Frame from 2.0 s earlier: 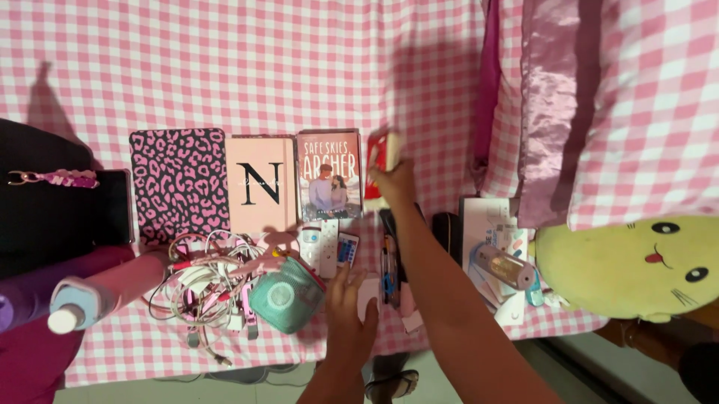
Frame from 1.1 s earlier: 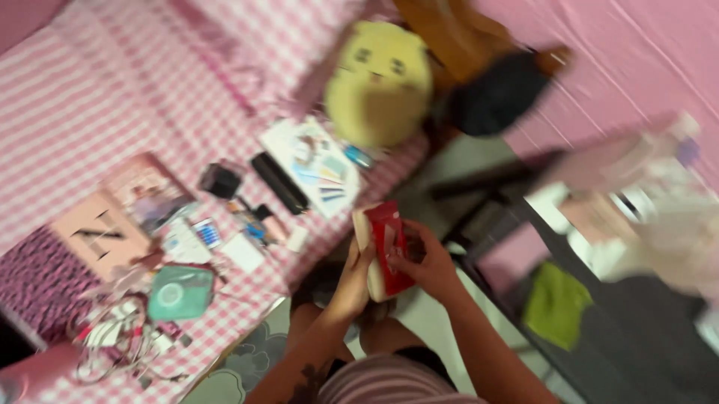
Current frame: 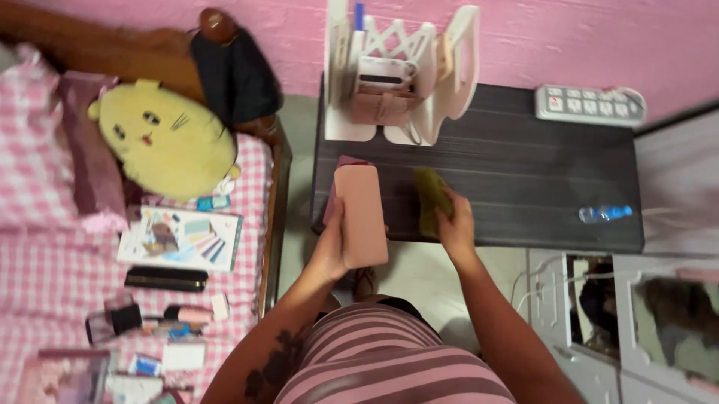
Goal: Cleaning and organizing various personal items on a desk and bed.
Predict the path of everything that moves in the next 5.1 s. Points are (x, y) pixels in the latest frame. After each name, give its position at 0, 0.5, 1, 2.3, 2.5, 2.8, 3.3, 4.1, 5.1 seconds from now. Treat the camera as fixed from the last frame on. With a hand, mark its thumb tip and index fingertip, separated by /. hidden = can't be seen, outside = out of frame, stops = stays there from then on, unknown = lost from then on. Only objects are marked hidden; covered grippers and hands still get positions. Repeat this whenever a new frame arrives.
red snack packet: (367, 204) (357, 185) stops
peach rectangular case: (362, 215) (391, 198) (445, 235) (441, 209) (427, 157) (443, 198) (393, 150) (456, 165) (455, 101)
green cleaning cloth: (431, 202) (400, 229) (503, 213) (481, 168) (423, 191) (482, 146) (427, 192) (445, 206) (445, 206)
small pink power bank: (446, 56) (446, 56) (446, 56) (446, 56) (446, 56) (446, 56) (446, 56) (446, 56) (448, 35)
left hand: (336, 200)/(373, 203) (391, 211)/(401, 201) (440, 205)/(468, 229) (450, 175)/(460, 182) (433, 160)/(453, 160) (445, 166)/(457, 169) (386, 125)/(411, 123) (439, 97)/(446, 83) (443, 77)/(454, 62)
right hand: (432, 215)/(438, 193) (419, 224)/(417, 205) (518, 206)/(498, 190) (482, 173)/(488, 155) (435, 210)/(445, 177) (487, 163)/(489, 139) (433, 197)/(444, 175) (468, 169)/(496, 151) (462, 102)/(478, 100)

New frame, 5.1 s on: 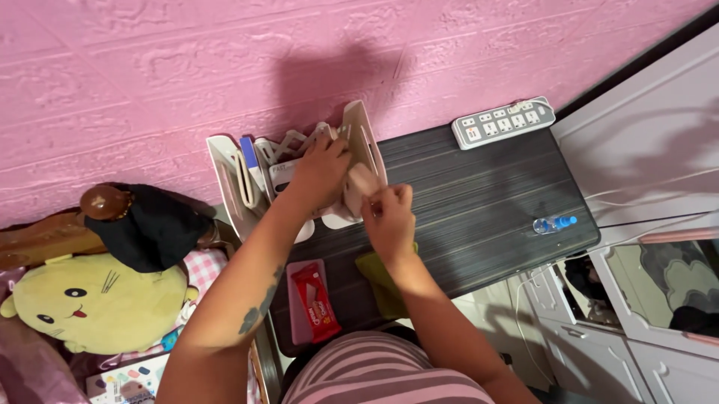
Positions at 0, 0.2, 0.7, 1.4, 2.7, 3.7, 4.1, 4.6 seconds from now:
red snack packet: (316, 301) (316, 301) (316, 301) (316, 301) (316, 301) (307, 275) (301, 268) (311, 251)
peach rectangular case: (362, 187) (361, 188) (363, 189) (363, 174) (332, 141) stops
flat pink rectangular case: (301, 304) (301, 304) (301, 304) (301, 304) (301, 304) (309, 269) (349, 256) (374, 243)
left hand: (341, 173)/(348, 158) (343, 174)/(348, 155) (348, 178)/(351, 155) (345, 179)/(351, 155) (322, 215)/(323, 199) (305, 263)/(298, 259) (308, 251)/(307, 252) (320, 254)/(308, 232)
right hand: (361, 200)/(376, 196) (366, 208)/(372, 201) (383, 212)/(366, 214) (375, 198)/(362, 195) (364, 221)/(361, 210) (322, 257)/(322, 250) (364, 247)/(368, 241) (395, 231)/(399, 228)

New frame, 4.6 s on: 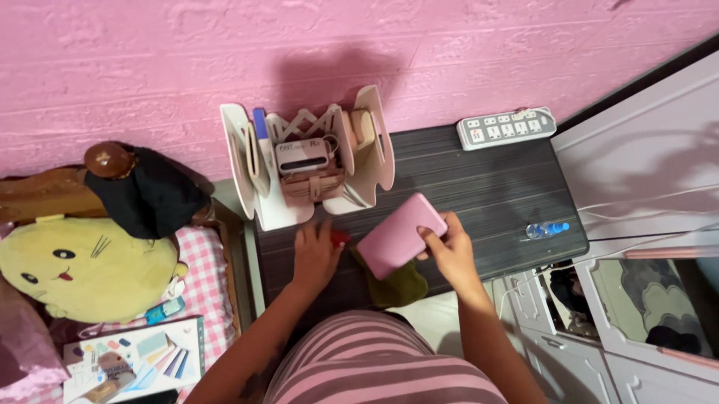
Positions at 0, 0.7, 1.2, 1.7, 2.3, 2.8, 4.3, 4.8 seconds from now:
red snack packet: (338, 239) (329, 254) stops
flat pink rectangular case: (401, 236) (411, 243) (407, 224) (386, 182) (352, 153) (347, 156) (352, 140) (352, 140)
small pink power bank: (349, 130) hidden hidden (341, 237) (332, 267) (332, 276) (343, 248) (374, 234)
left hand: (341, 245)/(332, 222) (350, 159)/(356, 116) (364, 202)/(371, 158) (350, 259)/(338, 211) (343, 288)/(329, 242) (345, 298)/(332, 252) (356, 259)/(331, 226) (376, 267)/(351, 217)
right hand: (422, 226)/(425, 223) (431, 233)/(432, 230) (419, 229)/(428, 218) (389, 190)/(407, 177) (350, 174)/(360, 162) (347, 180)/(353, 162) (346, 273)/(342, 235) (383, 237)/(391, 218)

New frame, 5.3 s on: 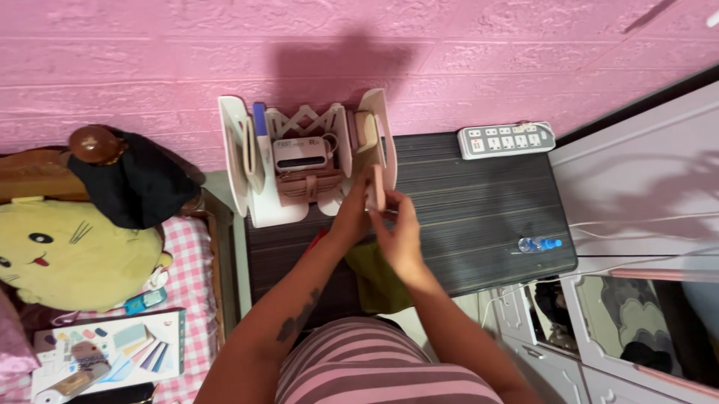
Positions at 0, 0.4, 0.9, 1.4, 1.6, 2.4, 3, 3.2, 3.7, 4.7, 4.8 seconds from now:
red snack packet: (317, 239) (317, 239) (317, 239) (327, 243) (308, 260) (347, 360) (380, 397) (375, 388) (404, 358) (305, 317) (292, 302)
green cleaning cloth: (377, 278) (377, 278) (377, 278) (375, 265) (375, 264) (395, 308) (370, 353) (402, 358) (342, 361) (411, 278) (411, 278)
small pink power bank: (375, 187) (379, 167) (392, 163) (333, 248) stops
left hand: (381, 209)/(371, 169) (365, 200)/(369, 177) (362, 203)/(369, 180) (327, 281)/(315, 239) (314, 264)/(321, 253) (333, 304)/(356, 318) (351, 332)/(356, 302) (352, 309)/(368, 310) (365, 316)/(387, 322) (278, 285)/(305, 273) (263, 279)/(287, 265)
right hand: (373, 212)/(387, 193) (375, 228)/(388, 214) (393, 235)/(401, 222) (369, 281)/(374, 253) (384, 258)/(389, 233) (399, 299)/(401, 281) (381, 345)/(390, 316) (399, 368)/(413, 340) (365, 380)/(382, 357) (345, 295)/(341, 283) (321, 304)/(312, 295)

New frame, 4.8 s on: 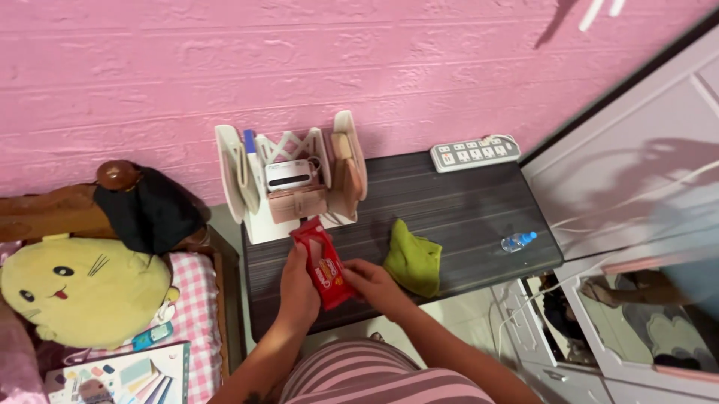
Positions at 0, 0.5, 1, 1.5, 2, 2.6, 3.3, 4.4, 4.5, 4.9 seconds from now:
red snack packet: (322, 264) (318, 232) (335, 168) (325, 149) (291, 205) stops
left hand: (295, 246)/(315, 236) (303, 240)/(301, 235) (311, 233)/(311, 227) (307, 247)/(311, 242) (308, 251)/(313, 246) (286, 292)/(291, 282) outside outside outside outside
right hand: (348, 271)/(340, 267) (360, 241)/(353, 238) (346, 185)/(339, 185) (335, 163)/(329, 168) (337, 168)/(330, 168) (329, 265)/(323, 259) outside outside outside outside

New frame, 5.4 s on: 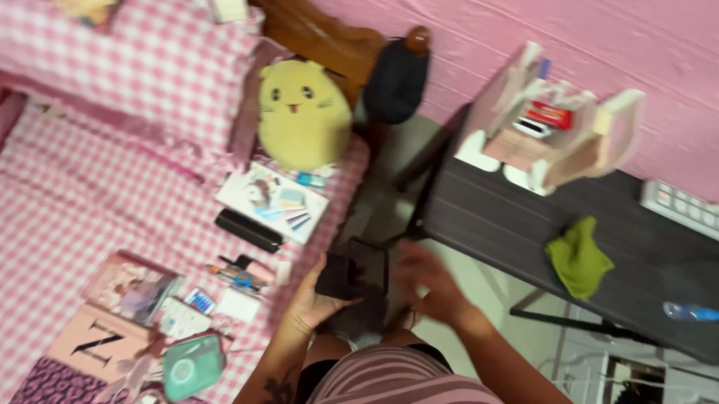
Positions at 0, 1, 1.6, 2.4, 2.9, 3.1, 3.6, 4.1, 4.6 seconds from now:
green cleaning cloth: (579, 258) (523, 209) (513, 230) (493, 230) (490, 236) (487, 234) (499, 238) (509, 256) (512, 264)
black mesh pen holder: (353, 273) (515, 203) (521, 187) (541, 205) (553, 230) (552, 227) (558, 227) (583, 244) (527, 200)
left hand: (321, 256)/(349, 256) (502, 172)/(514, 176) (524, 154)/(527, 162) (556, 160)/(552, 173) (564, 197)/(554, 198) (561, 191)/(559, 197) (581, 206)/(564, 191) (604, 232)/(592, 208) (542, 181)/(534, 173)
right hand: (407, 276)/(405, 268) (556, 211)/(577, 189) (563, 221)/(568, 199) (559, 255)/(579, 219) (541, 240)/(547, 206) (551, 235)/(544, 210) (546, 246)/(554, 208) (565, 260)/(582, 221) (592, 272)/(596, 230)

